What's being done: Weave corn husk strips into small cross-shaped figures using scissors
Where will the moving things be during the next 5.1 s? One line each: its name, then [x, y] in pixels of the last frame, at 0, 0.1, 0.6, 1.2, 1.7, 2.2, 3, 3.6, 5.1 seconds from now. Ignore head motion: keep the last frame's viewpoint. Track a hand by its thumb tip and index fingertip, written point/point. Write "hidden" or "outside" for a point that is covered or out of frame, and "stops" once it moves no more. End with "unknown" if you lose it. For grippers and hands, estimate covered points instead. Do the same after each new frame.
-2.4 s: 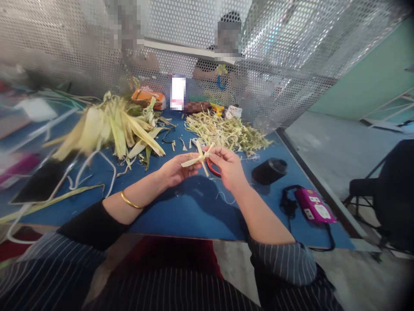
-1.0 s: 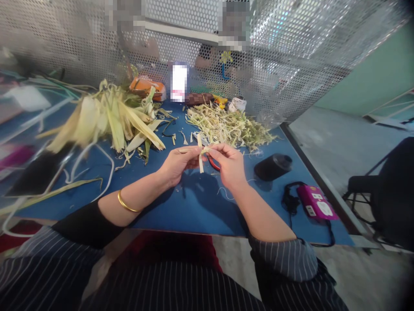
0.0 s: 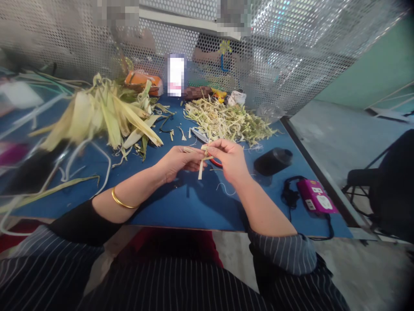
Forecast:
cross-shaped corn husk figure: [203, 156] [202, 153] [197, 144] [196, 146] [194, 144] [203, 150] stops
left hand: [207, 156]/[208, 156] [204, 150]/[205, 152] [202, 148]/[198, 142] [199, 146]/[196, 142] [196, 141]/[196, 139] [204, 146]/[206, 146] [206, 150]/[208, 148] [202, 147]/[203, 146] [206, 153]/[205, 152]
right hand: [206, 148]/[207, 149] [210, 146]/[210, 148] [194, 162]/[197, 164] [191, 167]/[194, 169] [198, 164]/[201, 165] [206, 149]/[206, 153] [207, 150]/[209, 152] [204, 155]/[200, 156] [206, 150]/[213, 144]

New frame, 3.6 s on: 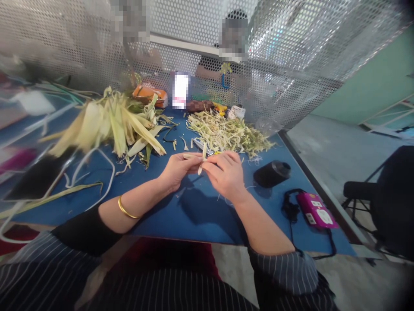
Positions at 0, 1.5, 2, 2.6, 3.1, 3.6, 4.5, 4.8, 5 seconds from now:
cross-shaped corn husk figure: [203, 160] [206, 161] [203, 163] [203, 165] [203, 166] stops
left hand: [204, 158]/[206, 157] [208, 164]/[207, 163] [205, 164]/[204, 163] [205, 164]/[202, 165] [205, 165]/[204, 170] [206, 171]/[204, 174] stops
right hand: [207, 166]/[203, 167] [209, 161]/[215, 155] [207, 163]/[208, 153] [211, 164]/[207, 166] [211, 163]/[208, 167] stops

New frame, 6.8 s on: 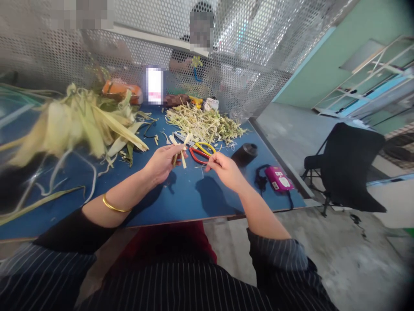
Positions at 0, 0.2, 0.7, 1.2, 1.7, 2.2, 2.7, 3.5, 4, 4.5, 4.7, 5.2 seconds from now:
cross-shaped corn husk figure: [182, 149] [179, 145] [175, 145] [182, 159] [181, 152] [173, 144] [179, 153] [186, 161] [184, 155] [174, 146] [176, 149] [184, 164]
thin white thread: [201, 165] [198, 172] [182, 147] [180, 147] [179, 147] [177, 148] hidden hidden hidden [181, 148] [182, 150] [188, 156]
left hand: [186, 147]/[186, 151] [181, 142]/[185, 144] [179, 141]/[177, 147] [189, 158]/[185, 163] [187, 151]/[186, 155] [178, 141]/[178, 144] [185, 153]/[181, 155] [191, 163]/[188, 154] [188, 157]/[189, 156] [180, 146]/[178, 146] [181, 149]/[180, 149] [188, 166]/[187, 165]
right hand: [209, 164]/[210, 167] [191, 147]/[194, 150] [187, 148]/[188, 149] [186, 148]/[186, 151] [185, 146]/[186, 149] [183, 151]/[181, 153] [185, 149]/[183, 151] [185, 148]/[190, 147] [182, 152]/[184, 151] [190, 147]/[188, 152] [190, 147]/[187, 155] [193, 147]/[195, 154]

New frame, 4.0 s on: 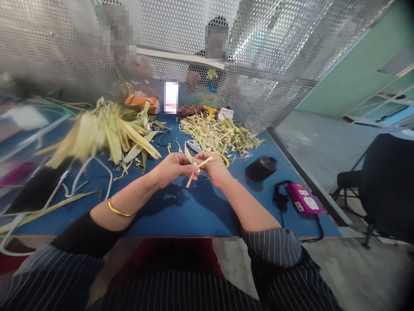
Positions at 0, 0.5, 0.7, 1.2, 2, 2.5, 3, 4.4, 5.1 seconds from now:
cross-shaped corn husk figure: [195, 167] [186, 156] [187, 159] [194, 175] [184, 153] [198, 180] [186, 154] [187, 180] [186, 182]
thin white thread: hidden [193, 159] [193, 161] [199, 168] [193, 159] [200, 170] [192, 159] [190, 174] [184, 175]
left hand: [199, 169]/[200, 168] [191, 156]/[190, 156] [192, 160]/[191, 159] [198, 178]/[197, 177] [189, 156]/[187, 154] [200, 186]/[199, 181] [189, 156]/[188, 154] [184, 176]/[186, 176] [182, 173]/[176, 177]
right hand: [194, 163]/[196, 162] [201, 159]/[199, 164] [201, 159]/[199, 166] [205, 159]/[206, 166] [202, 163]/[201, 167] [202, 160]/[204, 165] [200, 163]/[199, 168] [196, 172]/[194, 176] [193, 175]/[192, 180]

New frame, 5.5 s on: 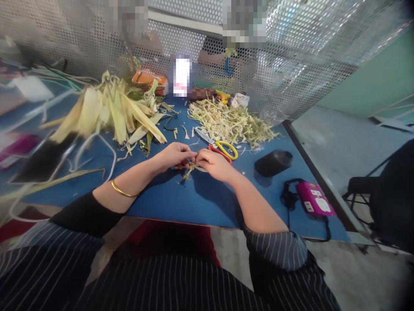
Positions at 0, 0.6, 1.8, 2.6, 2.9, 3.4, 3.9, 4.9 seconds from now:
cross-shaped corn husk figure: [192, 167] [193, 168] [193, 166] [192, 164] stops
thin white thread: [195, 158] [197, 157] [198, 156] [197, 148] [197, 149] [196, 153] [196, 148] [197, 149]
left hand: [199, 155]/[193, 161] [197, 165]/[197, 164] [199, 158]/[194, 156] [190, 156]/[194, 157] [191, 155]/[196, 156] [192, 154]/[195, 154] [193, 149]/[189, 150] [195, 149]/[190, 149]
right hand: [199, 162]/[200, 166] [197, 158]/[200, 162] [200, 157]/[202, 161] [201, 157]/[196, 153] [200, 159]/[193, 155] [199, 156]/[198, 157] [202, 153]/[200, 154] [200, 155]/[201, 157]

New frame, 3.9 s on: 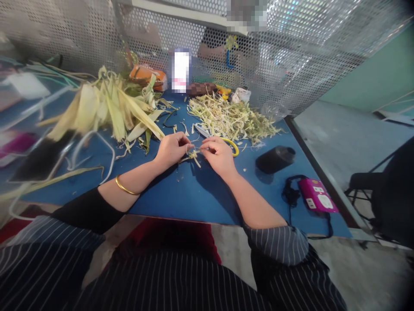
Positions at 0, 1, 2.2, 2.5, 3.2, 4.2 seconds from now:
cross-shaped corn husk figure: [193, 155] [193, 159] [189, 165] [188, 167] [190, 168] [191, 162]
thin white thread: [195, 145] [197, 146] [195, 154] stops
left hand: [192, 146]/[188, 147] [194, 146]/[189, 146] [195, 154]/[193, 157] [197, 157]/[192, 153] [197, 156]/[196, 158] [196, 153]/[192, 152]

